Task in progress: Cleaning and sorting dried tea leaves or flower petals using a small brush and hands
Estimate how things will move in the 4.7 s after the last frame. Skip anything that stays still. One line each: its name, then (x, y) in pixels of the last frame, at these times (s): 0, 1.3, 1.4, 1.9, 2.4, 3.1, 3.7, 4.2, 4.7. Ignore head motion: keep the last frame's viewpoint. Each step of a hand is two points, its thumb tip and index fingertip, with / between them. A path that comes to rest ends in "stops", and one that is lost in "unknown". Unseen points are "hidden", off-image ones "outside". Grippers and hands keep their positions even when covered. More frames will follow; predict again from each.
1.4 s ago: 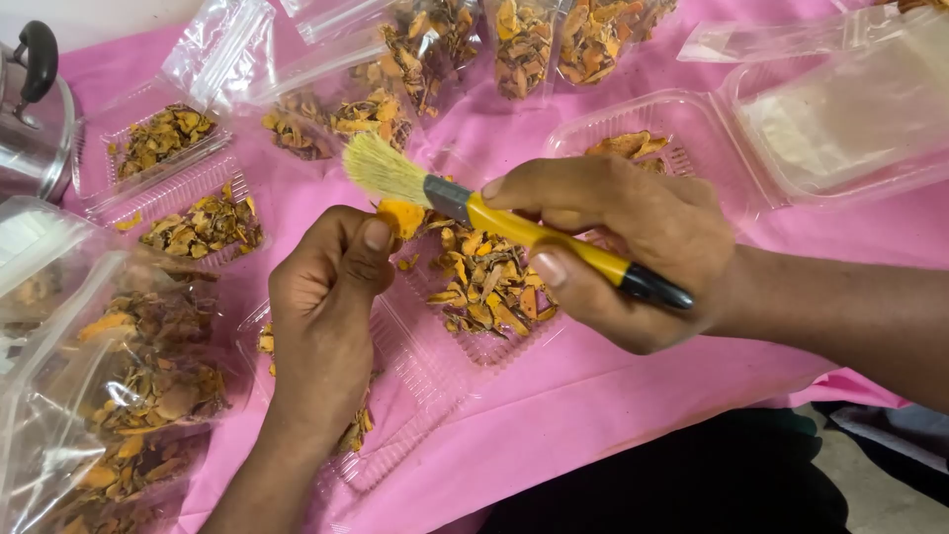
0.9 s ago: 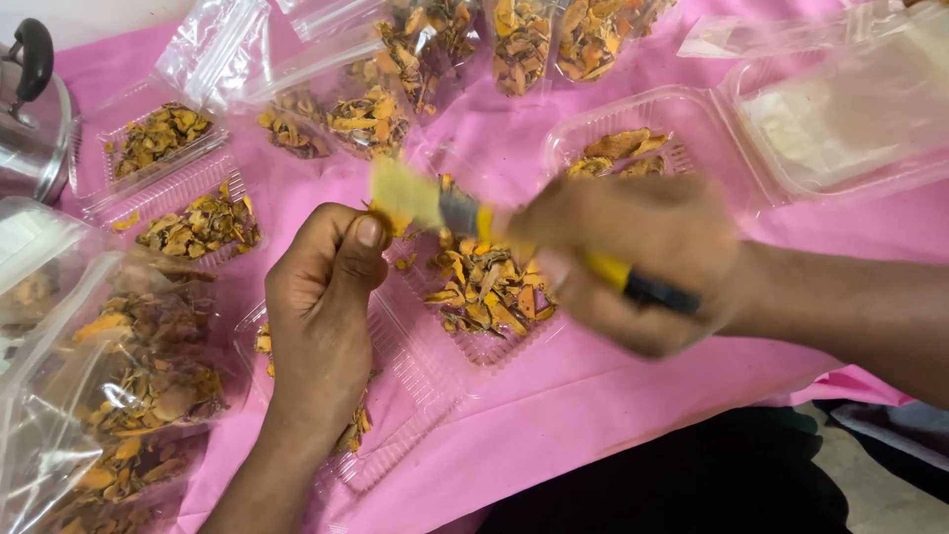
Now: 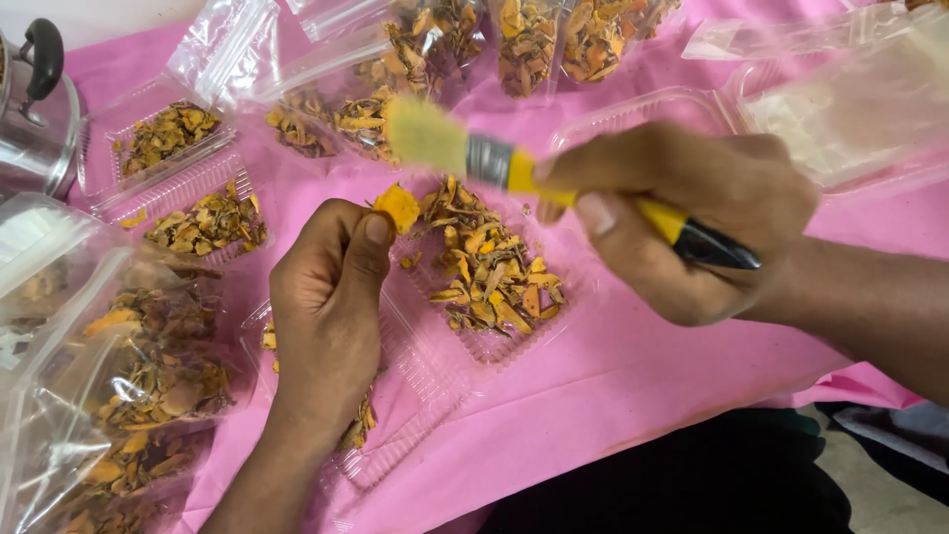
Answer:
yellow-handled paintbrush: (556, 181) (586, 85) (536, 158) (519, 196) (531, 174) (532, 196) (530, 246) (515, 293) (522, 287)
left hand: (380, 220)/(372, 275) (490, 294)/(490, 289) (475, 292)/(480, 300) (477, 288)/(478, 299) (485, 292)/(483, 304) (437, 252)/(422, 289) (426, 241)/(418, 284) (423, 237)/(437, 263) (410, 236)/(416, 258)
right hand: (608, 199)/(575, 203) (537, 218)/(496, 230) (556, 263)/(532, 286) (557, 284)/(527, 316) (542, 270)/(503, 285) (571, 238)/(537, 237) (585, 286)/(531, 302) (565, 333)/(512, 351) (578, 317)/(538, 354)

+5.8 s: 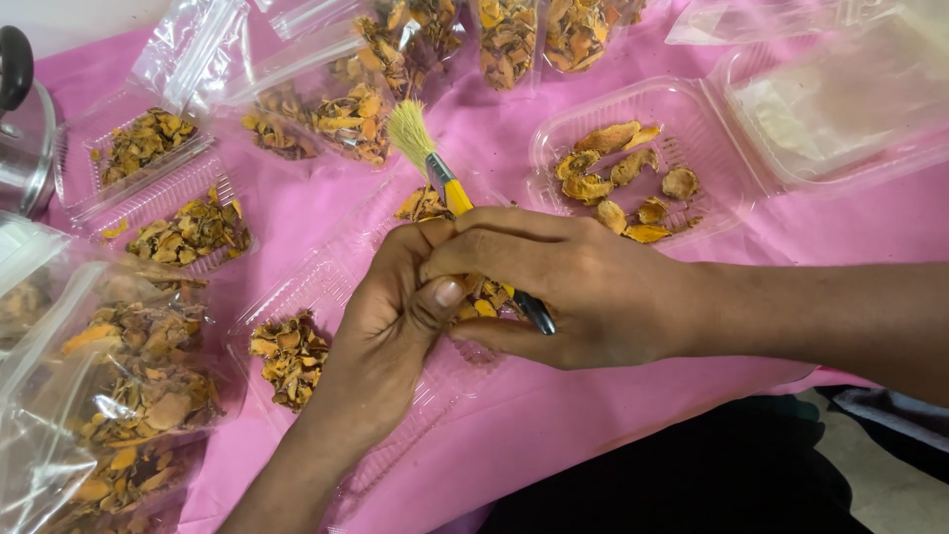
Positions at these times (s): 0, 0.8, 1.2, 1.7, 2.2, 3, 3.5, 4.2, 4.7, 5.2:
yellow-handled paintbrush: (461, 206) (473, 190) (471, 204) (513, 249) (538, 244) (545, 258) (502, 187) (491, 230) (490, 214) (489, 224)
narrow orange dried slice: hidden (454, 274) (456, 281) (417, 263) (417, 256) (389, 243) hidden hidden hidden hidden
left hand: (453, 280)/(475, 239) (435, 274)/(442, 302) (453, 290)/(451, 312) (424, 280)/(405, 307) (424, 266)/(428, 286) (407, 266)/(384, 293) (479, 310)/(483, 330) (456, 288)/(462, 297) (494, 304)/(501, 289) (475, 293)/(466, 321)
right hand: (453, 332)/(431, 289) (461, 309)/(444, 248) (464, 306)/(450, 270) (478, 272)/(477, 263) (553, 254)/(499, 230) (553, 260)/(498, 241) (496, 224)/(462, 219) (479, 259)/(485, 269) (494, 248)/(475, 249) (491, 260)/(469, 255)

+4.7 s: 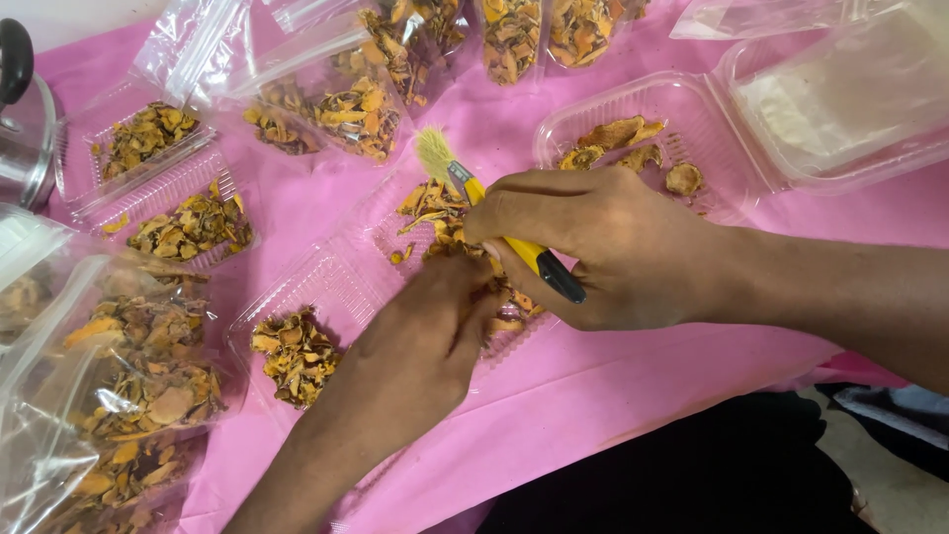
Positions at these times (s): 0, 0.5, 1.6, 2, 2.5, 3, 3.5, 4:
yellow-handled paintbrush: (491, 209) (490, 219) (508, 231) (500, 162) (492, 191) (488, 199) (507, 166) (479, 184)
left hand: (495, 300)/(502, 285) (475, 289)/(466, 317) (451, 290)/(448, 300) (481, 299)/(485, 297) (501, 313)/(504, 312) (487, 297)/(491, 287) (462, 269)/(484, 295) (465, 281)/(464, 283)
right hand: (495, 243)/(476, 244) (492, 256)/(470, 250) (482, 245)/(481, 256) (509, 188)/(471, 192) (581, 244)/(518, 273) (572, 245)/(476, 257) (586, 196)/(497, 222) (491, 256)/(497, 262)

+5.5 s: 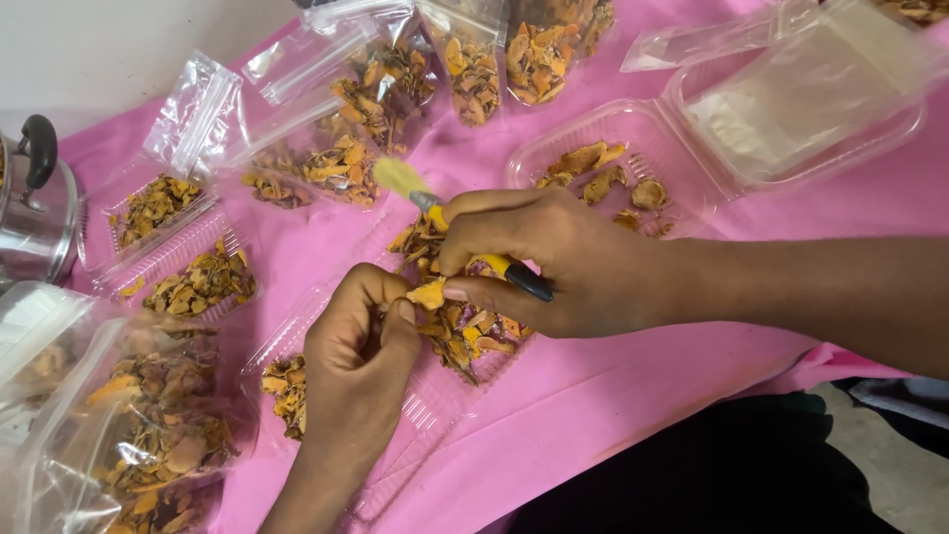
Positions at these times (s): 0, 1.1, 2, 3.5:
yellow-handled paintbrush: (458, 231) (523, 238) (475, 261) (479, 218)
triangular yellow dried slice: (427, 294) (384, 268) (439, 291) hidden
left hand: (410, 304)/(409, 331) (373, 289)/(369, 310) (431, 313)/(432, 330) (456, 332)/(459, 323)
right hand: (446, 293)/(449, 295) (529, 238)/(488, 240) (455, 288)/(450, 291) (461, 249)/(467, 267)

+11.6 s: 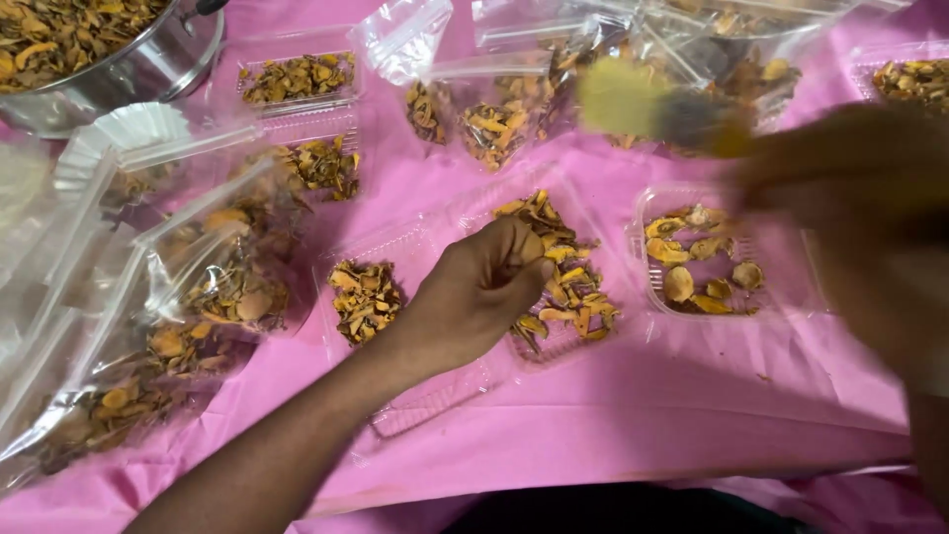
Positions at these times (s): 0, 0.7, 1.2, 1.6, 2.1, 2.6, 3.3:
yellow-handled paintbrush: (756, 141) (594, 256) (705, 275) (689, 303) (634, 206) (619, 250) (653, 286)
small yellow dried slice: hidden hidden (535, 232) (526, 225) (569, 256) (588, 269) (517, 225)
left hand: (548, 268)/(526, 285) (559, 284)/(542, 311) (524, 235)/(513, 267) (519, 227)/(497, 267) (552, 256)/(532, 292) (571, 274)/(567, 298) (525, 230)/(515, 258)
right hand: (702, 212)/(652, 191) (570, 290)/(568, 255) (716, 278)/(734, 275) (695, 313)/(670, 296) (627, 262)/(606, 258) (597, 287)/(595, 270) (667, 300)/(635, 267)

